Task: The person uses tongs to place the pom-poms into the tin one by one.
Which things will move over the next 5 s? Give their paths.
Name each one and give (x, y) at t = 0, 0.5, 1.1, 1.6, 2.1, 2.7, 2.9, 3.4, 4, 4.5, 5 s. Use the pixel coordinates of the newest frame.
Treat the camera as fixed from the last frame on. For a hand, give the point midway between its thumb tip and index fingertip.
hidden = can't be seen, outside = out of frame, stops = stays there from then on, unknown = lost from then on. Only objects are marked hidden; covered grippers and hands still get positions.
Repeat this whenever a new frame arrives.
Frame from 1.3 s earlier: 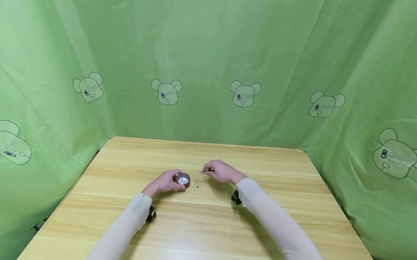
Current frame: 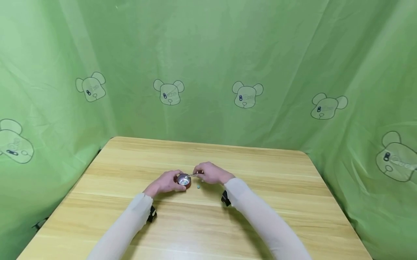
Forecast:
small metal tongs: (194, 175) (194, 175) (194, 175) (202, 172) (214, 170) (221, 170) stops
right hand: (205, 175) (205, 176) (205, 176) (213, 172) (223, 170) (231, 170) stops

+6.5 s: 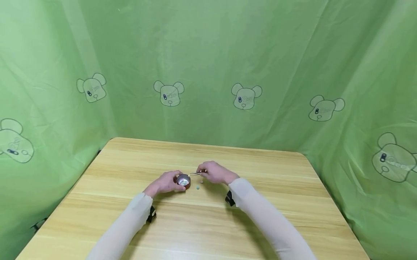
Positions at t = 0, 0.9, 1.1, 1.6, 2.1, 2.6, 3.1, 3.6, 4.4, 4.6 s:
small metal tongs: (199, 173) (193, 175) (193, 175) (199, 173) (209, 175) (210, 178) stops
right hand: (208, 174) (205, 175) (205, 175) (210, 173) (219, 176) (220, 178) stops

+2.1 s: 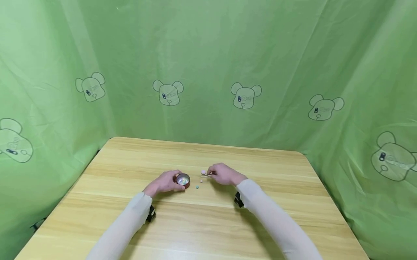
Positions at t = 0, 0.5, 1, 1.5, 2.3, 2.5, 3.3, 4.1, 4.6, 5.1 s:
small metal tongs: (208, 174) (209, 177) (209, 177) (209, 178) (209, 178) (210, 177) (216, 175) (211, 171) (206, 171) (198, 171)
small pink pom-pom: (201, 181) (201, 181) (201, 181) (201, 181) (202, 181) (203, 180) (208, 177) (203, 174) (196, 173) (188, 174)
right hand: (218, 175) (220, 178) (220, 178) (220, 179) (220, 178) (221, 177) (226, 175) (220, 172) (215, 172) (207, 172)

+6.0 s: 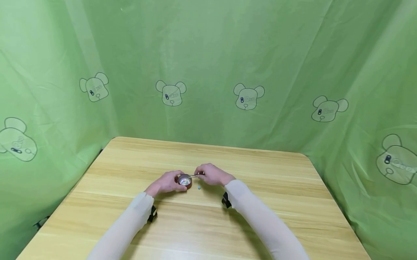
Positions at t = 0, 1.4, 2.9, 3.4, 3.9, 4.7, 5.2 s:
small metal tongs: (195, 176) (209, 183) (207, 184) (208, 184) (210, 182) (213, 175) (213, 172)
small teal pom-pom: (199, 187) (199, 187) (199, 187) (200, 187) (202, 185) (204, 177) (204, 174)
right hand: (206, 175) (219, 183) (218, 185) (219, 185) (220, 182) (223, 176) (222, 173)

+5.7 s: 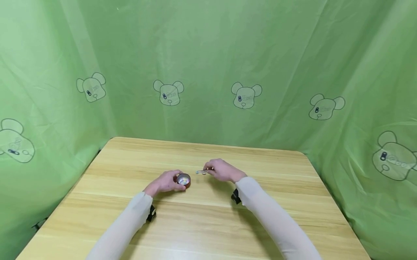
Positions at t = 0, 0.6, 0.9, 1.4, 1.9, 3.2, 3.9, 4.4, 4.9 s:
small metal tongs: (206, 170) (199, 172) (197, 173) (194, 175) (192, 175) (208, 169) (212, 170) stops
small teal pom-pom: (197, 173) (191, 174) (188, 175) (185, 178) (183, 179) hidden hidden hidden hidden
right hand: (215, 171) (209, 173) (207, 174) (205, 175) (203, 176) (219, 169) (223, 170) stops

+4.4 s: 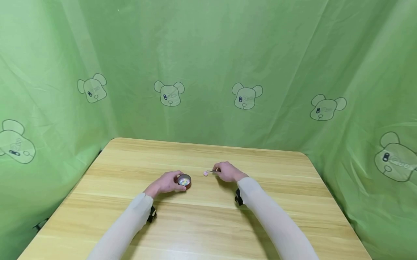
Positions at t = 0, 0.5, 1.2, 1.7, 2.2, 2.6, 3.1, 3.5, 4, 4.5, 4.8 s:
small metal tongs: (213, 171) (213, 172) (214, 172) (215, 171) (212, 170) (208, 171) (202, 173) (198, 175) stops
large pink pom-pom: (206, 173) (206, 174) (207, 174) (207, 172) (204, 172) (200, 173) (194, 175) (190, 177) (187, 179) stops
right hand: (224, 172) (224, 173) (224, 172) (224, 171) (222, 170) (217, 171) (212, 173) (208, 175) stops

